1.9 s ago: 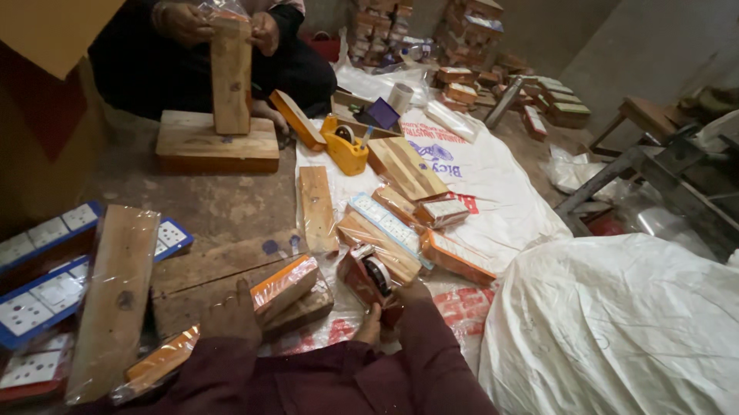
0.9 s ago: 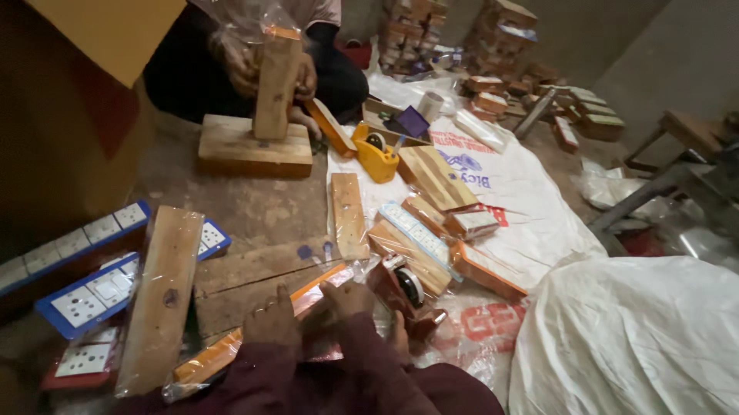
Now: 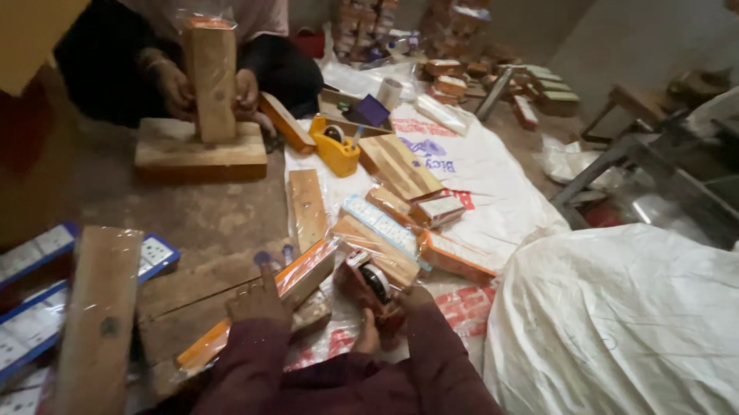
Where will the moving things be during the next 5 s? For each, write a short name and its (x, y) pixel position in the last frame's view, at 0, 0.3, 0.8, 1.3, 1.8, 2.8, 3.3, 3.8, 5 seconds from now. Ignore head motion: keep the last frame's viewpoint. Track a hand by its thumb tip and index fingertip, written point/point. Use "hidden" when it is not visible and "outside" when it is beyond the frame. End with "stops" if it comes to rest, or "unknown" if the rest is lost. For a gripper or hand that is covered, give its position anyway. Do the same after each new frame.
plastic-wrapped wooden switchboard with orange sides: (268, 302) (285, 294) (295, 287) (295, 285) (282, 275) (292, 267) (288, 264) (295, 265) (315, 261)
left hand: (289, 299)/(261, 268) (273, 316)/(249, 268) (275, 316)/(266, 276) (273, 316)/(265, 272) (275, 328)/(261, 289) (282, 323)/(246, 301) (291, 321)/(246, 306) (298, 323)/(262, 315) (296, 320)/(249, 277)
right hand: (392, 292)/(393, 297) (436, 289)/(440, 293) (325, 318)/(322, 309) (286, 303)/(290, 310) (404, 259)/(409, 257) (453, 300)/(448, 296) (440, 329)/(444, 324) (432, 315)/(434, 315) (293, 299)/(301, 313)

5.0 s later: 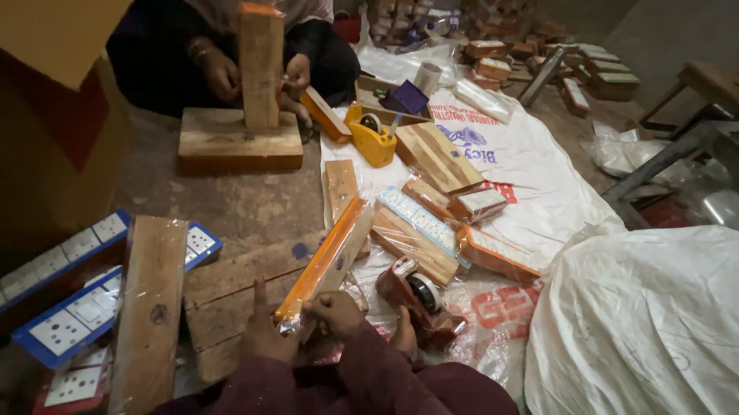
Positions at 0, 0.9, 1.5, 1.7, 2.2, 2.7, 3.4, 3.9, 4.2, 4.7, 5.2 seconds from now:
plastic-wrapped wooden switchboard with orange sides: (326, 263) (292, 300) (300, 301) (299, 302) (325, 277) (332, 286) (337, 289) (350, 288) (364, 301) (365, 302) (352, 314)
left hand: (304, 326)/(255, 280) (285, 318)/(287, 265) (311, 305)/(292, 260) (319, 315)/(297, 253) (324, 294)/(288, 249) (338, 306)/(332, 284) (319, 305)/(284, 265) (352, 318)/(344, 306) (376, 331)/(372, 325) (383, 334)/(376, 322) (392, 340)/(396, 337)
right hand: (302, 303)/(310, 317) (373, 235)/(376, 238) (264, 276)/(310, 284) (297, 347)/(292, 300) (374, 282)/(383, 254) (366, 305)/(352, 288) (353, 324)/(345, 290) (469, 277)/(472, 271) (443, 302)/(446, 305) (472, 340)/(471, 338) (441, 333)/(431, 323)

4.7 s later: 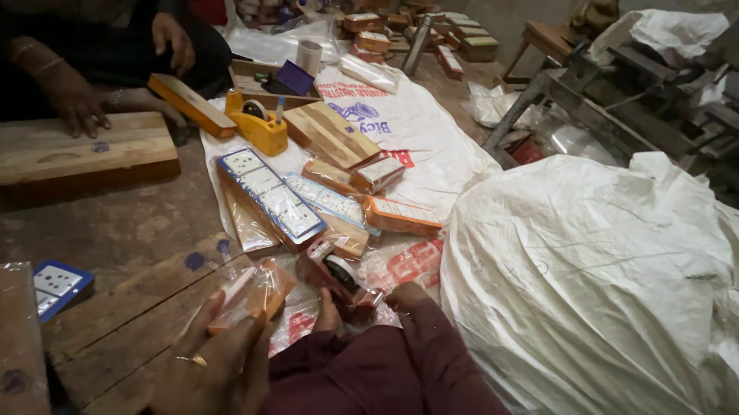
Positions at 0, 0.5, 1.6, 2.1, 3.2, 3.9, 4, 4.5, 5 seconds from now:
plastic-wrapped wooden switchboard with orange sides: (248, 302) (234, 318) (175, 304) (165, 310) (202, 333) (179, 327) (183, 330) (164, 325) (194, 343)
left hand: (274, 328)/(262, 319) (283, 331)/(282, 327) (180, 329)/(131, 313) (175, 334)/(122, 320) (241, 345)/(215, 340) (205, 339)/(150, 305) (211, 340)/(157, 303) (202, 323)/(130, 304) (214, 369)/(160, 300)
right hand: (391, 305)/(391, 303) (339, 309)/(330, 303) (363, 280)/(365, 283) (392, 310)/(400, 312) (238, 319)/(257, 336) (368, 281)/(377, 284) (369, 289)/(377, 290) (404, 304)/(400, 308) (386, 313)/(388, 314)

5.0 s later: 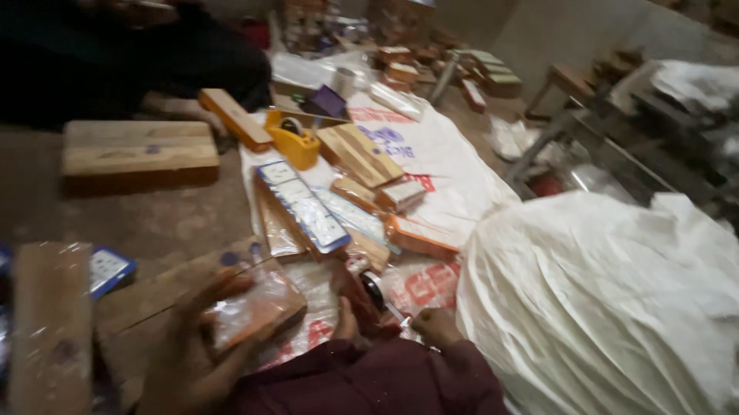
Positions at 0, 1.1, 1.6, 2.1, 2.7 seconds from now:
plastic-wrapped wooden switchboard with orange sides: (249, 311) (233, 339) (250, 271) (205, 282) (220, 286)
left hand: (263, 338)/(227, 269) (279, 332)/(239, 262) (270, 314)/(165, 241) (250, 305)/(111, 239) (253, 306)/(139, 242)
right hand: (407, 318)/(408, 320) (259, 294)/(254, 257) (291, 304)/(294, 273) (389, 319)/(399, 304) (406, 277)/(404, 278)

